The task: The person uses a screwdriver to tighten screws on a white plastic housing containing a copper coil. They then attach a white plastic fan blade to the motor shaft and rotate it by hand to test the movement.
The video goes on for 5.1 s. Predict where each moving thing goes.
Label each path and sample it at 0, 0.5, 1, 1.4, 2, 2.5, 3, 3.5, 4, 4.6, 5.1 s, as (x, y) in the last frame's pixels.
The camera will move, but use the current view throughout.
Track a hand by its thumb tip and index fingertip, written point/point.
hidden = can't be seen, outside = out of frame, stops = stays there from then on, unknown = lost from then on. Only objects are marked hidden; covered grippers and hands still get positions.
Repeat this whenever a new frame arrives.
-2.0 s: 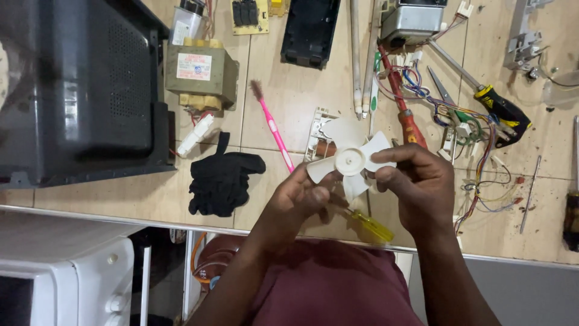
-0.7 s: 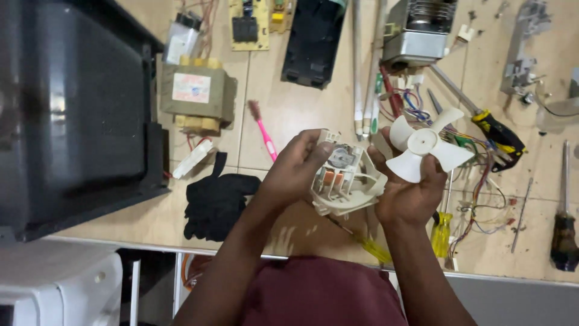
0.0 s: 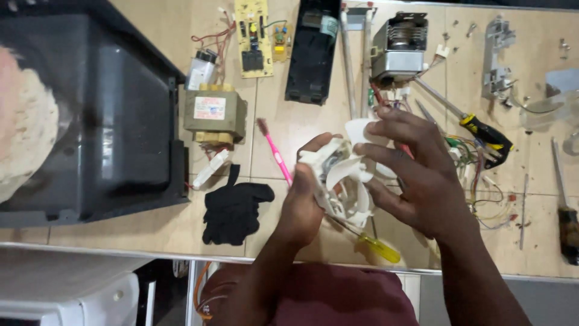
white plastic fan blade: (362, 169) (368, 179) (367, 187) (372, 188) (403, 211) (401, 213) (404, 209) (406, 210) (408, 208) (414, 209) (374, 198)
white plastic motor housing with copper coil: (332, 184) (335, 186) (335, 192) (340, 194) (363, 197) (359, 201) (363, 201) (366, 199) (365, 202) (376, 203) (345, 202)
left hand: (296, 165)/(330, 137) (302, 168)/(337, 138) (310, 175)/(346, 140) (314, 183)/(350, 143) (360, 248)/(359, 173) (364, 263)/(363, 184) (371, 262)/(366, 185) (384, 262)/(374, 188) (377, 265)/(371, 191) (402, 273)/(390, 201) (324, 216)/(346, 166)
right hand: (365, 170)/(361, 145) (366, 187)/(373, 159) (367, 195)/(375, 168) (372, 204)/(374, 173) (393, 211)/(397, 186) (392, 223)/(403, 191) (394, 217)/(395, 188) (394, 217)/(396, 190) (395, 217)/(392, 188) (410, 224)/(399, 197) (373, 218)/(386, 184)

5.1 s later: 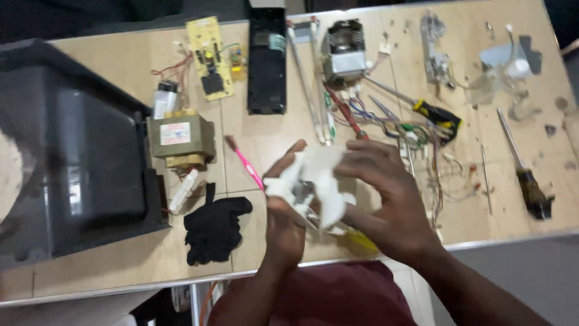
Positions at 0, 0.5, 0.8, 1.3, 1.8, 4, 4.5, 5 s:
white plastic fan blade: (329, 186) (323, 190) (330, 192) (342, 196) (346, 194) (384, 203) (367, 179) (363, 178)
white plastic motor housing with copper coil: (298, 192) (311, 211) (309, 207) (312, 194) (311, 195) (313, 213) (335, 227) (334, 234)
left hand: (276, 206)/(296, 160) (273, 191)/(306, 160) (278, 193)/(310, 160) (299, 216)/(310, 161) (320, 235)/(318, 168) (272, 185)/(303, 163) (291, 190)/(306, 177) (292, 185)/(302, 190)
right hand: (332, 205)/(338, 171) (329, 198)/(342, 180) (336, 190)/(344, 195) (346, 195)/(346, 200) (347, 192)/(350, 198) (398, 197)/(388, 172) (358, 180)/(372, 168) (360, 176)/(366, 162)

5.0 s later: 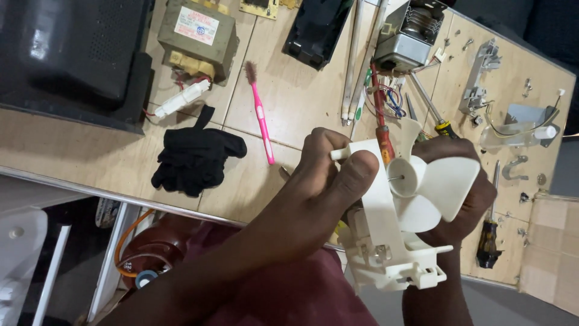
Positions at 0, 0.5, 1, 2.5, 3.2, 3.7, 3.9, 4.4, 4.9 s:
white plastic fan blade: (412, 178) (389, 193) (378, 221) (390, 217) (408, 193) (400, 182) (404, 176) (432, 196) (397, 196)
white plastic motor housing with copper coil: (384, 226) (337, 225) (326, 242) (369, 224) (379, 259) (379, 260) (383, 257) (358, 231) (320, 223)
left hand: (367, 155)/(353, 164) (349, 143)/(377, 203) (337, 173)/(376, 209) (354, 222)/(340, 182) (363, 195)/(402, 197) (389, 209)/(400, 191) (392, 206)/(407, 185) (344, 166)/(378, 171) (323, 151)/(371, 176)
right hand: (413, 175)/(420, 163) (394, 222)/(399, 229) (386, 251)/(381, 239) (386, 208)/(384, 212) (393, 211)/(404, 177) (386, 198)/(403, 168) (426, 182)/(417, 157) (402, 197)/(424, 191) (391, 211)/(383, 207)

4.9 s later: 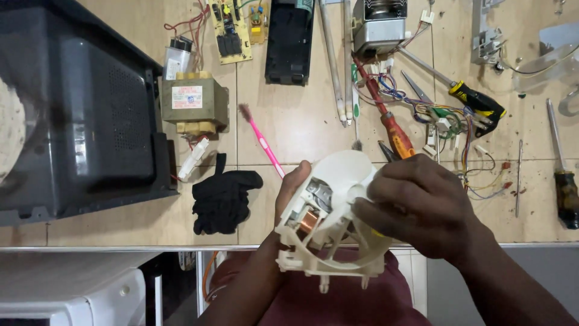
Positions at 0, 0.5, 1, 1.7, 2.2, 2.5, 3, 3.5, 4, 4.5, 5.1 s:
white plastic fan blade: (356, 195) (339, 211) (380, 163) (385, 146) (388, 136) (392, 134) (335, 134) (332, 130) (332, 130) (332, 130) (336, 122)
white plastic motor housing with copper coil: (324, 231) (313, 246) (331, 230) (339, 217) (339, 217) (341, 219) (323, 198) (329, 201) (330, 198) (303, 184) (294, 179)
left hand: (306, 164)/(364, 171) (308, 163)/(357, 174) (299, 163)/(345, 184) (294, 150)/(349, 170) (290, 153)/(344, 173) (302, 172)/(330, 168) (275, 154)/(315, 155) (286, 155)/(320, 154) (297, 183)/(308, 158) (258, 165)/(279, 152) (247, 147)/(269, 142)
right hand: (368, 207)/(361, 205) (368, 228)/(353, 218) (382, 176)/(385, 156) (404, 158)/(408, 121) (409, 145)/(392, 137) (401, 148)/(401, 127) (331, 150)/(341, 147) (337, 170)/(341, 169) (337, 169)/(349, 179) (358, 141)/(357, 118) (344, 138)/(344, 127)

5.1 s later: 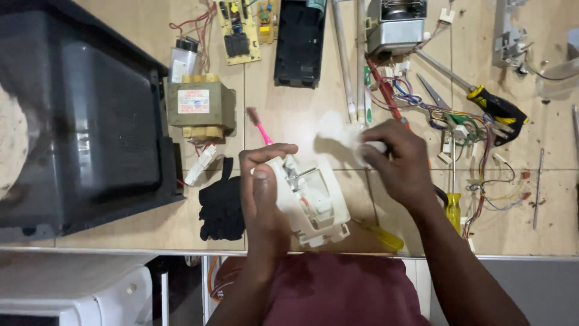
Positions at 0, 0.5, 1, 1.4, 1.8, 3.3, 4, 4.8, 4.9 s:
white plastic fan blade: (351, 138) (368, 155) (370, 158) (358, 171) (348, 176) (347, 197) (355, 194) stops
white plastic motor housing with copper coil: (308, 201) (335, 212) (336, 219) (334, 216) (329, 221) (333, 220) (338, 220) (334, 223) (334, 224)
left hand: (259, 170)/(281, 160) (290, 174)/(309, 160) (288, 179)/(312, 167) (287, 182)/(307, 166) (288, 182)/(304, 172) (320, 188)/(315, 172) (329, 198)/(317, 180) (309, 205)/(315, 182) (309, 207)/(314, 182)
right hand: (356, 149)/(357, 137) (382, 153)/(370, 129) (382, 158)/(372, 147) (369, 178)/(363, 149) (358, 182)/(356, 150) (353, 184)/(369, 190) (350, 189)/(352, 190) (353, 203)/(354, 189) (354, 199)/(354, 188)

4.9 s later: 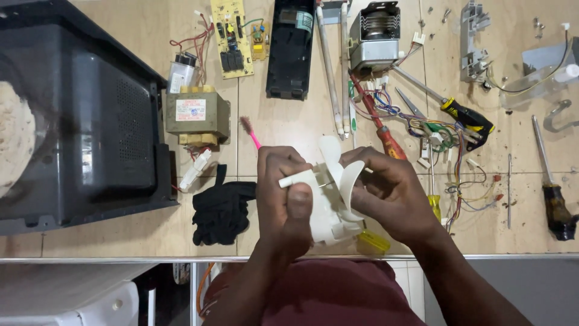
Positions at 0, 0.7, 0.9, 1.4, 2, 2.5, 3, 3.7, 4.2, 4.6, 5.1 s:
white plastic fan blade: (342, 177) (339, 181) (343, 178) (343, 188) (338, 192) (341, 202) (349, 231) (373, 229) (356, 257) (353, 247) (363, 246)
white plastic motor housing with copper coil: (324, 206) (325, 214) (328, 205) (321, 213) (314, 215) (320, 226) (322, 248) (337, 245) (326, 275) (327, 262) (333, 265)
left hand: (301, 188)/(305, 172) (306, 202)/(308, 179) (318, 207)/(314, 179) (310, 202)/(309, 184) (278, 171)/(302, 170) (293, 175)/(313, 179) (299, 205)/(320, 207) (332, 208)/(332, 211) (319, 239)/(336, 231) (317, 235)/(338, 236) (332, 228)/(337, 231)
right hand: (342, 191)/(342, 181) (341, 194)/(348, 195) (343, 196)/(341, 187) (344, 198)/(336, 181) (366, 183)/(346, 178) (354, 197)/(359, 205) (359, 232)/(368, 236) (373, 227)/(374, 229) (362, 245)/(380, 266) (356, 266)/(376, 274) (354, 257)/(374, 264)

